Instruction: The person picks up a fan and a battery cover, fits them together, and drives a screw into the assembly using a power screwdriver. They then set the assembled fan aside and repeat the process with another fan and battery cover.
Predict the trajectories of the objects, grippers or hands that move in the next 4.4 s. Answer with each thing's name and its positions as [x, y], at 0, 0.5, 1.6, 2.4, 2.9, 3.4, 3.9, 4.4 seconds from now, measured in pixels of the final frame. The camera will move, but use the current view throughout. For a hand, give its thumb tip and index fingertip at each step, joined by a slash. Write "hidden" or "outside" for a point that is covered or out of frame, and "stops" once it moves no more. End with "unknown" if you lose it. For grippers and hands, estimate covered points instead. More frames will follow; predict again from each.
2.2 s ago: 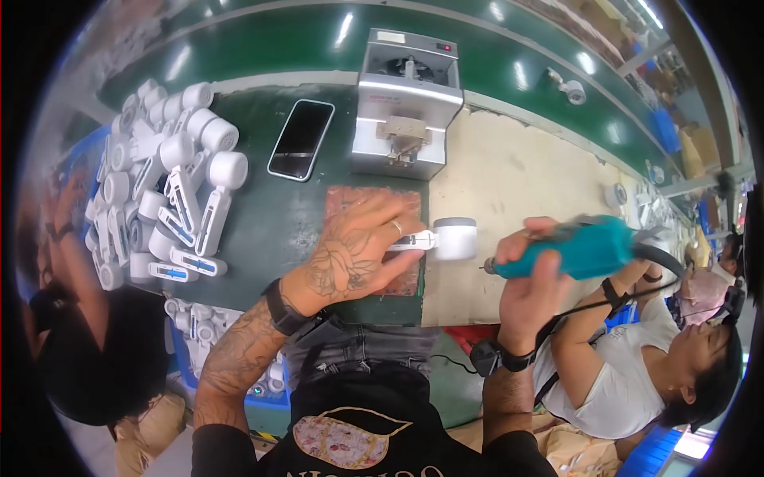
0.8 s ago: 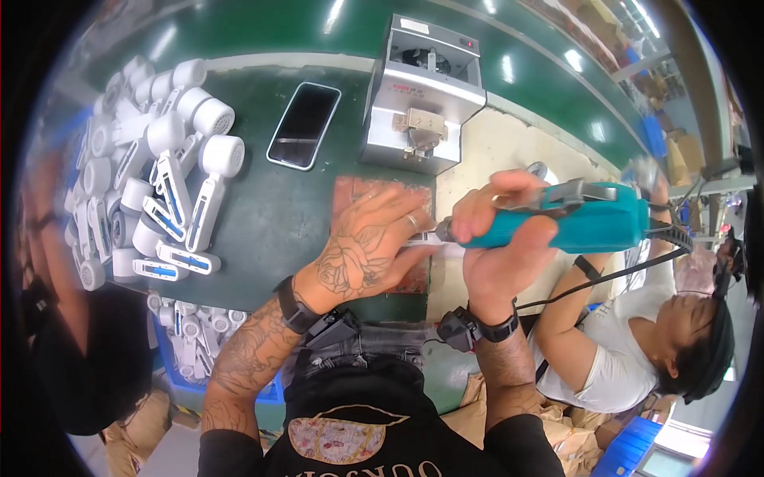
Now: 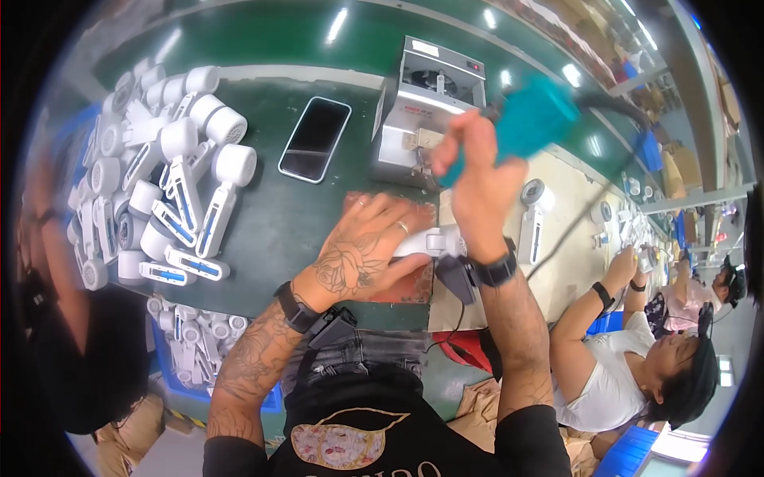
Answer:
teal power screwdriver: [516, 129] [544, 201] [520, 115] [543, 233] [529, 237] [529, 297] [547, 319] [569, 356]
white handheld fan: [431, 243] [439, 246] [426, 243] [431, 241] [443, 249] [122, 190] hidden hidden
left hand: [423, 260]/[428, 221] [425, 262]/[429, 222] [427, 259]/[432, 220] [411, 260]/[420, 234] [431, 262]/[438, 229] [126, 204]/[115, 184] [376, 209]/[390, 196] [537, 223]/[520, 204]
right hand: [482, 120]/[461, 127] [516, 194]/[485, 182] [485, 100]/[465, 113] [514, 233]/[497, 216] [544, 239]/[502, 216] [584, 307]/[543, 273] [526, 339]/[508, 295] [551, 370]/[539, 327]

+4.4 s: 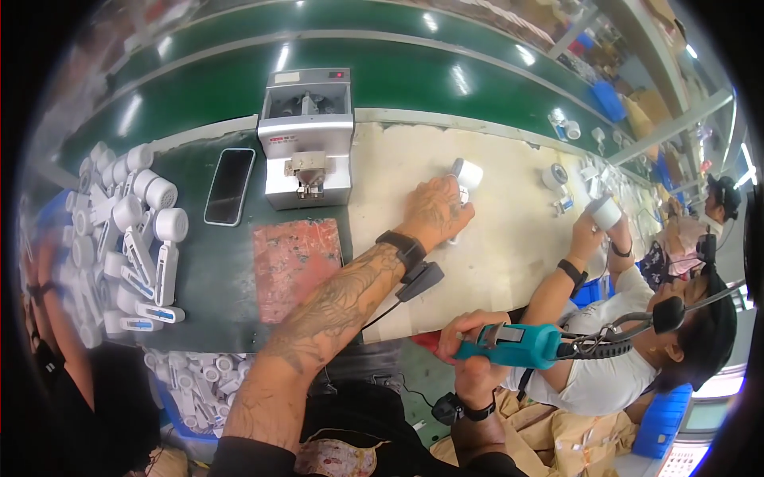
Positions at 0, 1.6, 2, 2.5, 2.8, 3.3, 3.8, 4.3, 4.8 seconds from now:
teal power screwdriver: [507, 346] [393, 248] [394, 243] [361, 106] [348, 105] [387, 180] [383, 180] [350, 109] [395, 207]
white handheld fan: [461, 192] [340, 280] [339, 275] [332, 262] [328, 261] [338, 256] [336, 257] [324, 261] [337, 252]
left hand: [471, 207]/[450, 193] [337, 292]/[326, 275] [341, 286]/[332, 261] [337, 274]/[331, 248] [336, 276]/[332, 245] [332, 270]/[329, 235] [333, 268]/[330, 232] [326, 269]/[328, 236] [326, 266]/[328, 235]
right hand: [476, 366]/[470, 319] [369, 263]/[352, 216] [366, 262]/[348, 213] [321, 103]/[319, 114] [307, 112]/[310, 126] [343, 189]/[344, 182] [338, 195]/[346, 201] [313, 106]/[313, 114] [363, 220]/[355, 199]

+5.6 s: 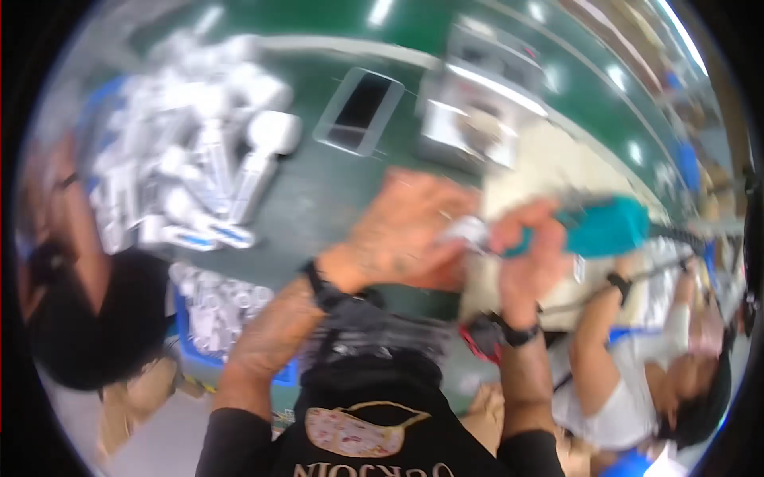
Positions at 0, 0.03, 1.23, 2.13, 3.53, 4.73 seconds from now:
teal power screwdriver: [579, 230] [575, 234] [591, 374] [612, 286] [598, 241] [597, 195]
white handheld fan: hidden hidden [577, 236] [484, 243] [474, 251] [479, 232]
left hand: [457, 244]/[472, 211] [459, 253]/[473, 221] [586, 247]/[565, 228] [466, 253]/[477, 220] [464, 258]/[469, 222] [468, 247]/[478, 206]
right hand: [541, 229]/[518, 215] [554, 234]/[528, 218] [567, 390]/[558, 339] [618, 298]/[576, 253] [588, 253]/[539, 192] [579, 189]/[540, 168]

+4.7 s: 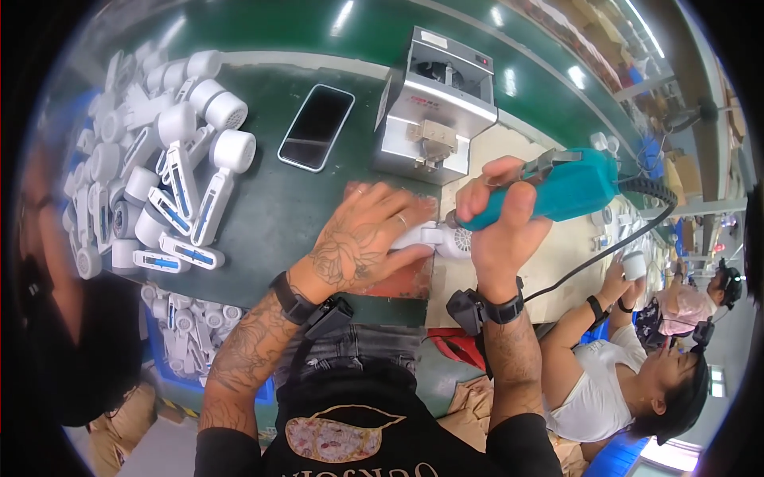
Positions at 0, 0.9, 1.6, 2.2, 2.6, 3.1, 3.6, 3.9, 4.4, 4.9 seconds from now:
teal power screwdriver: [547, 192] [540, 126] [544, 223] [535, 225] [575, 313] [543, 314] [560, 344] [562, 351] [565, 305] [528, 120]
white handheld fan: [432, 236] [430, 236] [429, 235] [422, 231] [411, 249] hidden hidden hidden hidden hidden
white handheld fan: hidden hidden hidden hidden [535, 222] [535, 222] [535, 222] [531, 215] [447, 239] [423, 239]
left hand: [422, 252]/[429, 211] [422, 251]/[428, 214] [418, 244]/[427, 208] [416, 242]/[428, 206] [379, 266]/[379, 235] [287, 200]/[282, 166] [526, 238]/[508, 219] [541, 232]/[521, 213] [433, 246]/[435, 223] [425, 254]/[429, 217]
right hand: [527, 188]/[488, 170] [507, 105]/[481, 110] [522, 225]/[487, 194] [508, 224]/[482, 214] [609, 317]/[570, 286] [552, 329]/[518, 288] [549, 365]/[526, 316] [545, 367]/[527, 320] [570, 323]/[526, 273] [501, 102]/[476, 101]

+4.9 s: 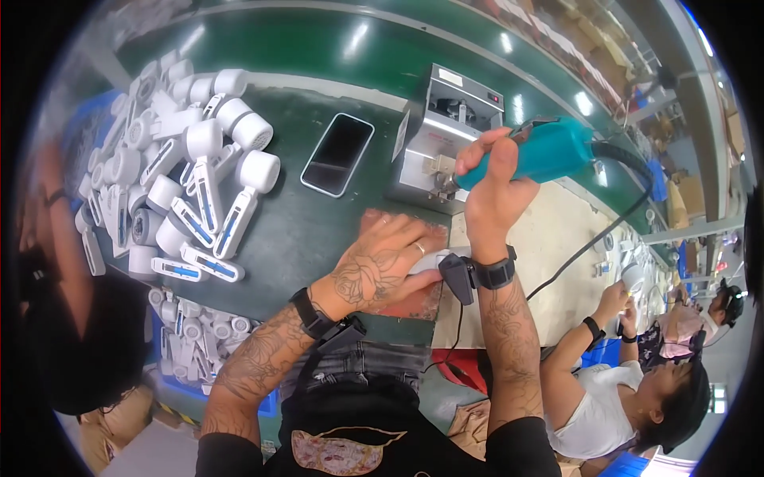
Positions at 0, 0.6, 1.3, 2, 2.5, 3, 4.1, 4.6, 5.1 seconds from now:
teal power screwdriver: [531, 155] [546, 224] [535, 218] [542, 193] [535, 253] [538, 259] [555, 230] [543, 233] [542, 230]
left hand: [434, 276]/[438, 242] [432, 275]/[440, 241] [432, 273]/[439, 237] [424, 265]/[436, 237] [425, 271]/[437, 241] [428, 281]/[443, 253] [434, 156]/[429, 151] [404, 171]/[398, 174] [422, 173]/[411, 176]
right hand: [507, 140]/[485, 136] [526, 219]/[494, 201] [511, 210]/[489, 211] [514, 170]/[488, 177] [517, 254]/[491, 237] [535, 252]/[507, 245] [546, 214]/[536, 199] [520, 224]/[519, 202] [535, 216]/[522, 202]

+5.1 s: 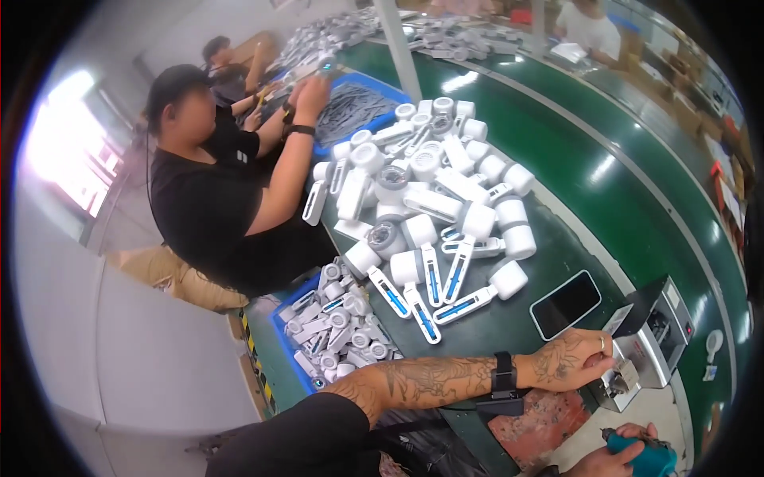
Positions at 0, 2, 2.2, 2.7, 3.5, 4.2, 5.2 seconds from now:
teal power screwdriver: [641, 454] [628, 452] [638, 456] [638, 456] outside outside [629, 468]
white handheld fan: hidden hidden hidden hidden [648, 469] [641, 455] [536, 439]
left hand: [608, 363]/[600, 360] [611, 362]/[601, 359] [610, 364]/[600, 361] [608, 354]/[599, 354] [624, 433]/[623, 424] [630, 460]/[632, 443] [512, 459]/[524, 437]
right hand: [645, 442]/[647, 425] [643, 467]/[653, 428] [640, 461]/[656, 428] [641, 455]/[659, 423] outside/[616, 468] outside outside/[558, 464]

